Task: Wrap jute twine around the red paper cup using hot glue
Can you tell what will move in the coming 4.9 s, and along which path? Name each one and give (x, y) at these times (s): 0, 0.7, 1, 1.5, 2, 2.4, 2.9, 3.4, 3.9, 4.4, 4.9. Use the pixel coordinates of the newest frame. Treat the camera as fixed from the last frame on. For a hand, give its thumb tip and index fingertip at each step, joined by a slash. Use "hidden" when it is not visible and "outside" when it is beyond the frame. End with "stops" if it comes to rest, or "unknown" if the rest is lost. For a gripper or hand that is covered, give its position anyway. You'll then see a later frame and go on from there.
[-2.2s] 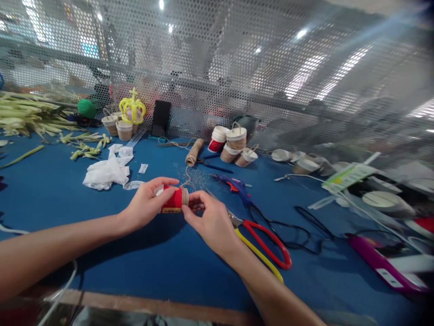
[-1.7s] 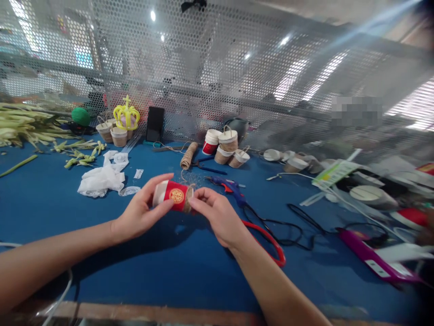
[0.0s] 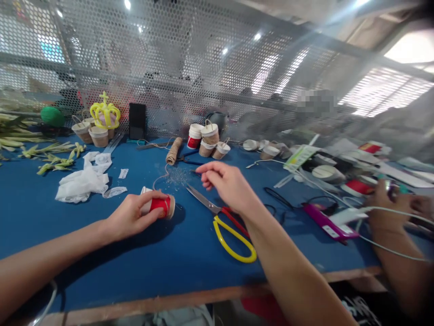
blue hot glue gun: (202, 169) (214, 162) (210, 177) (201, 195) (202, 198) (200, 202) (202, 199) (204, 199) stops
left hand: (162, 209)/(168, 199) (159, 200)/(165, 194) (158, 199)/(165, 193) (157, 195)/(163, 190) (157, 195)/(162, 190) (158, 195)/(163, 190) (158, 198)/(164, 191) (158, 202)/(164, 194) (158, 207)/(165, 196) (159, 207)/(166, 197) (158, 203)/(165, 194)
right hand: (208, 172)/(197, 171) (213, 174)/(213, 172) (202, 189)/(200, 191) (196, 204)/(209, 215) (197, 204)/(197, 208) (200, 204)/(194, 210) (200, 203)/(194, 205) (201, 204)/(197, 208) stops

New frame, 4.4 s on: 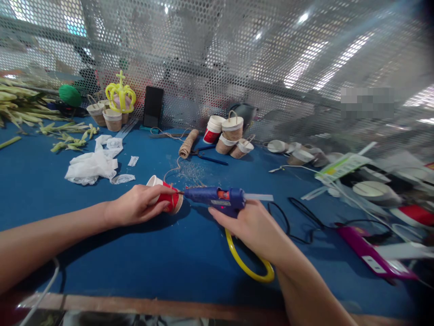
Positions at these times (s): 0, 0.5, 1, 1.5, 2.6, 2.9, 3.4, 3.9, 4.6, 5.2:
blue hot glue gun: (220, 198) (220, 199) (218, 204) (220, 202) (218, 197) (219, 201) (219, 198) (215, 191) (239, 172) (242, 184)
jute twine strand: (170, 170) (170, 170) (170, 170) (170, 170) (170, 170) (170, 170) (170, 170) (170, 170) (170, 170) (180, 180)
left hand: (166, 203)/(175, 193) (165, 199)/(174, 189) (166, 194)/(173, 187) (165, 198)/(174, 188) (165, 198)/(173, 188) (167, 193)/(172, 186) (165, 197)/(173, 187) (165, 202)/(174, 193) (164, 204)/(174, 194) (166, 220)/(180, 213)
right hand: (214, 204)/(210, 209) (215, 205)/(212, 212) (214, 209)/(210, 214) (214, 208)/(211, 214) (211, 204)/(222, 216) (211, 208)/(210, 214) (213, 204)/(215, 213) (207, 201)/(226, 219) (235, 172)/(242, 183) (179, 173)/(163, 189)

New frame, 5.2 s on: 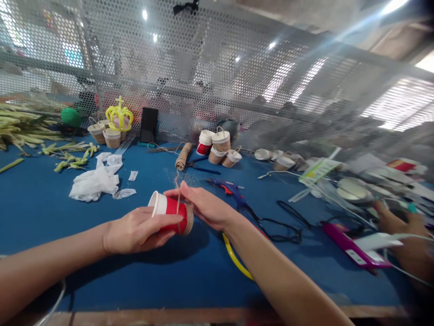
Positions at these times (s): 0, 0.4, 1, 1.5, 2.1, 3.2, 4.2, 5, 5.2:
red paper cup: (172, 213) (173, 218) (172, 222) (172, 224) (173, 227) (169, 198) (173, 227) (162, 201) (163, 201)
jute twine strand: (178, 191) (188, 199) (191, 201) (188, 204) (186, 205) (179, 183) (174, 198) (160, 178) (160, 178)
left hand: (169, 228)/(181, 220) (170, 219)/(178, 206) (174, 213)/(178, 206) (171, 219)/(177, 209) (168, 227)/(179, 216) (166, 198)/(168, 180) (173, 221)/(184, 211) (165, 200)/(171, 197) (165, 200)/(171, 195)
right hand: (178, 185)/(164, 200) (188, 192)/(187, 195) (190, 190)/(189, 195) (186, 194)/(187, 199) (182, 199)/(183, 206) (181, 204)/(185, 208) (185, 191)/(169, 197) (227, 191)/(228, 189) (227, 189)/(227, 190)

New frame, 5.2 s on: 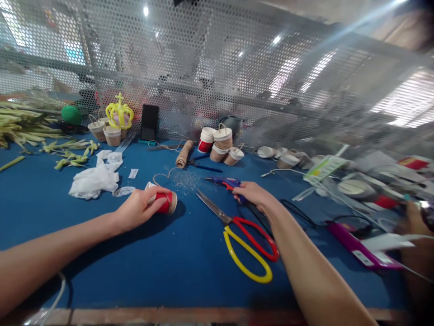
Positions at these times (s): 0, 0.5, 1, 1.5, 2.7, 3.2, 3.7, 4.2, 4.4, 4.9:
blue hot glue gun: (229, 184) (219, 173) (209, 198) (209, 201) (208, 207) (208, 206) (208, 207) (210, 201) (209, 197) (209, 196)
left hand: (164, 198)/(171, 194) (165, 201)/(171, 196) (164, 198)/(169, 194) (165, 198)/(171, 194) (165, 198)/(170, 194) (166, 198)/(171, 194) (166, 200)/(172, 195) (165, 208)/(173, 199) (165, 209)/(173, 201) (165, 211)/(172, 203)
right hand: (228, 188)/(229, 189) (211, 190)/(206, 186) (201, 208)/(210, 222) (203, 213)/(208, 223) (202, 216)/(201, 216) (205, 212)/(201, 216) (206, 214)/(201, 218) (205, 208)/(210, 216) (204, 208)/(217, 220) (202, 208)/(223, 225)

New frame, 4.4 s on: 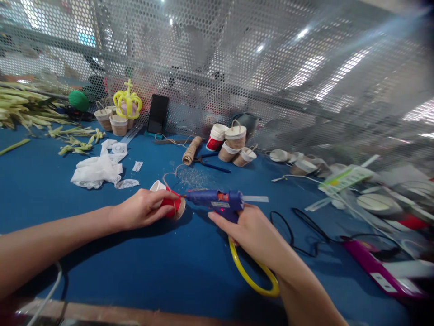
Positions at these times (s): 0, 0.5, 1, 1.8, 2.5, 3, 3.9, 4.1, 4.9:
red paper cup: (170, 203) (170, 204) (170, 203) (170, 202) (170, 204) (170, 204) (171, 206) (174, 211) (175, 220)
blue hot glue gun: (219, 200) (219, 200) (221, 206) (219, 213) (220, 201) (217, 197) (234, 191) stops
jute twine strand: (168, 174) (168, 174) (168, 174) (168, 174) (168, 174) (168, 174) (168, 174) (168, 174) (198, 197)
left hand: (169, 207)/(178, 200) (169, 210)/(177, 202) (170, 204)/(179, 196) (171, 201)/(179, 196) (170, 209)/(178, 202) (169, 209)/(178, 202) (170, 214)/(180, 208) (172, 223)/(182, 217) (177, 214)/(182, 204)
right hand: (211, 211)/(225, 225) (210, 211)/(232, 232) (212, 216)/(222, 231) (211, 223)/(210, 223) (210, 213)/(229, 232) (206, 209)/(219, 223) unknown

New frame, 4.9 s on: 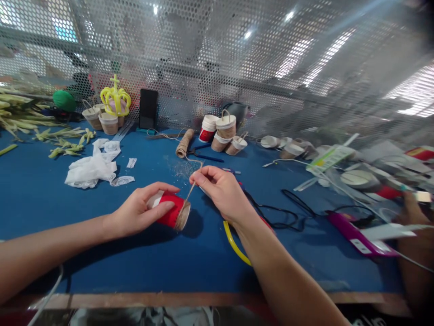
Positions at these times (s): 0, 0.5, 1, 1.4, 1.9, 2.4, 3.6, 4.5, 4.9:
red paper cup: (171, 209) (173, 215) (173, 216) (172, 212) (167, 199) (164, 192) (163, 193) (166, 194) (171, 205)
jute twine strand: (192, 187) (189, 191) (187, 194) (186, 194) (183, 178) (173, 171) (172, 169) (176, 171) (171, 179)
left hand: (173, 204)/(177, 193) (170, 211)/(179, 201) (167, 217)/(180, 206) (165, 218)/(180, 209) (166, 189)/(171, 183) (166, 182)/(169, 177) (166, 179)/(169, 175) (170, 186)/(174, 175) (172, 203)/(181, 194)
right hand: (192, 173)/(191, 181) (186, 179)/(187, 188) (183, 183)/(185, 193) (181, 187)/(183, 196) (187, 180)/(187, 189) (174, 196)/(179, 197) (176, 195)/(180, 197) (185, 186)/(184, 188) (181, 179)/(166, 186)

